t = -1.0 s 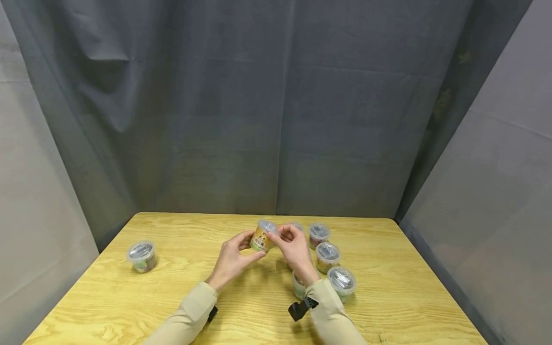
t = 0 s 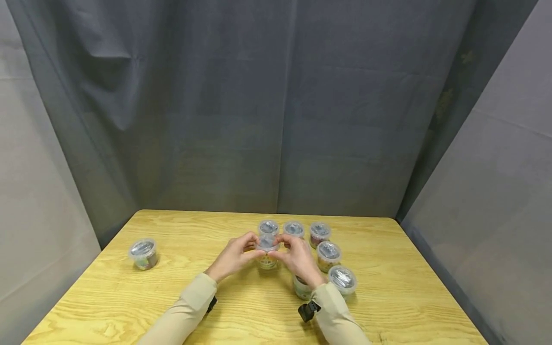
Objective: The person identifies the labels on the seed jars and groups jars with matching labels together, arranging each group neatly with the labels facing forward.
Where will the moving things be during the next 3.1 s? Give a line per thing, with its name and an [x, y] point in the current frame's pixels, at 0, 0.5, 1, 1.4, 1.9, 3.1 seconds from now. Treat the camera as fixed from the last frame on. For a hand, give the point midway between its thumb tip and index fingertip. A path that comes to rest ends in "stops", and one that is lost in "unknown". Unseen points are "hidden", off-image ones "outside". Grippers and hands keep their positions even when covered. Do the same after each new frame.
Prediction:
left hand: [270, 249] [273, 255] [274, 256] [274, 257] [274, 256] [249, 243]
right hand: [278, 248] [279, 252] [279, 254] [279, 254] [280, 253] [255, 243]

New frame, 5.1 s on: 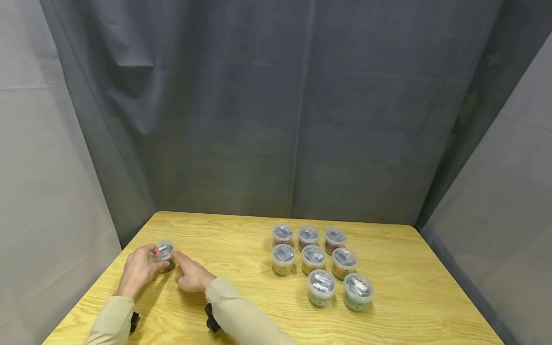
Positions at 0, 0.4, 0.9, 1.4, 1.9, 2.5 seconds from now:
seed jar with teal-green label: [164, 256] [173, 260] [188, 254] [206, 246] [226, 244] [246, 244]
left hand: [175, 258] [182, 260] [197, 250] [216, 238] [236, 235] [254, 234]
right hand: [185, 261] [195, 259] [208, 250] [226, 239] [245, 237] [264, 237]

